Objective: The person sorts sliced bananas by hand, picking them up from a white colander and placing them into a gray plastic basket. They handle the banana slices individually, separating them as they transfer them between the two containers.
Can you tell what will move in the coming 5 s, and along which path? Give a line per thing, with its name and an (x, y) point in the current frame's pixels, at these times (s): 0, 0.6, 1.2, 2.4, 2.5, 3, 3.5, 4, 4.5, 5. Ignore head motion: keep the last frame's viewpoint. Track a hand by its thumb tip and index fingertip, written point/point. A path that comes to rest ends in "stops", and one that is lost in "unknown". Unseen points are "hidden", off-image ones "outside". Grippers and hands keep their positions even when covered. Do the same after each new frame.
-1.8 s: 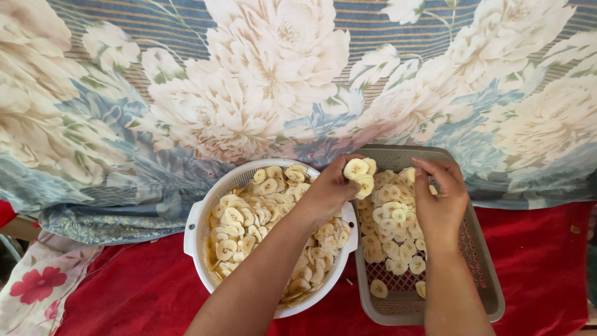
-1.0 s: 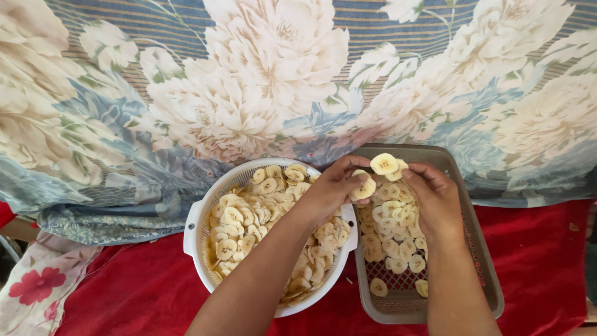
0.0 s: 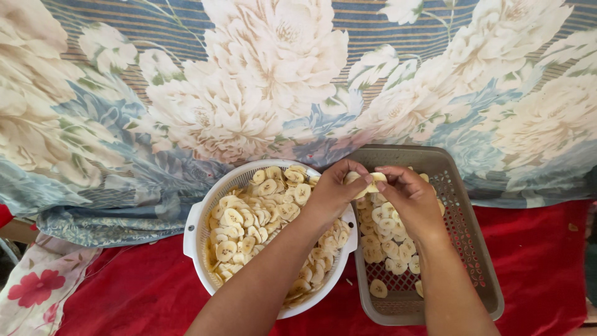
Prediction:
bunch of banana slices: (366, 182) (353, 182) (362, 179) (359, 182) (359, 183) (358, 183) (356, 184) (358, 190) (371, 178) (379, 179)
left hand: (370, 178)/(366, 177) (348, 167)/(354, 160) (359, 185)/(361, 154) (363, 180)/(362, 164) (366, 182)/(364, 163) (364, 182)/(362, 164) (365, 185)/(362, 168) (364, 178)/(365, 169) (363, 192)/(365, 148) (375, 186)/(367, 145)
right hand: (378, 187)/(378, 171) (420, 170)/(425, 160) (376, 184)/(374, 175) (374, 184)/(373, 172) (376, 183)/(374, 173) (373, 188)/(374, 177) (428, 165)/(429, 160) (393, 179)/(390, 169) (379, 182)/(382, 170) (384, 185)/(390, 173)

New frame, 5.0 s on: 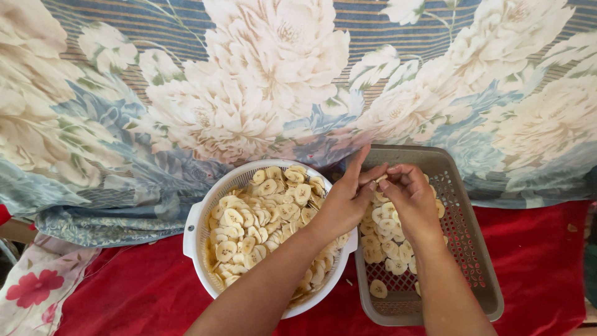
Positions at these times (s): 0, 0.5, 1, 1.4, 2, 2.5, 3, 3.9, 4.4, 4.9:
bunch of banana slices: (379, 179) (371, 181) (371, 177) (375, 177) (363, 173) (374, 175) (373, 178) (385, 174) (383, 173) (378, 181)
left hand: (374, 186)/(367, 145) (358, 173)/(353, 152) (363, 193)/(360, 144) (370, 188)/(361, 147) (362, 175)/(350, 143) (367, 182)/(355, 145) (364, 176)/(354, 158) (376, 191)/(379, 167) (376, 185)/(374, 162) (372, 185)/(367, 162)
right hand: (384, 184)/(390, 172) (386, 185)/(388, 172) (381, 179)/(386, 172) (381, 181)/(384, 171) (404, 173)/(405, 166) (381, 178)/(382, 170) (381, 181)/(383, 171) (390, 176)/(391, 169) (390, 177)/(389, 164) (380, 187)/(382, 171)

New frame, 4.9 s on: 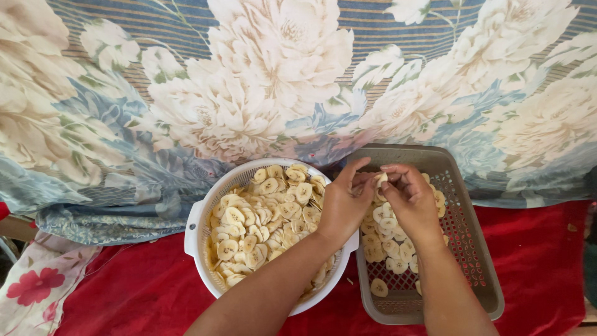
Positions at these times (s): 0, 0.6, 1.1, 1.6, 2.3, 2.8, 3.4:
bunch of banana slices: hidden hidden hidden hidden (289, 178) (348, 163) (349, 168)
left hand: (375, 184)/(369, 160) (370, 169)/(364, 148) (294, 145)/(298, 138) (236, 229)/(245, 205) (283, 166)/(289, 161) (359, 182)/(343, 145) (359, 181)/(347, 153)
right hand: (382, 185)/(384, 170) (394, 178)/(399, 160) (430, 165)/(426, 167) (418, 167)/(415, 167) (375, 183)/(374, 177) (368, 190)/(370, 167) (373, 191)/(367, 178)

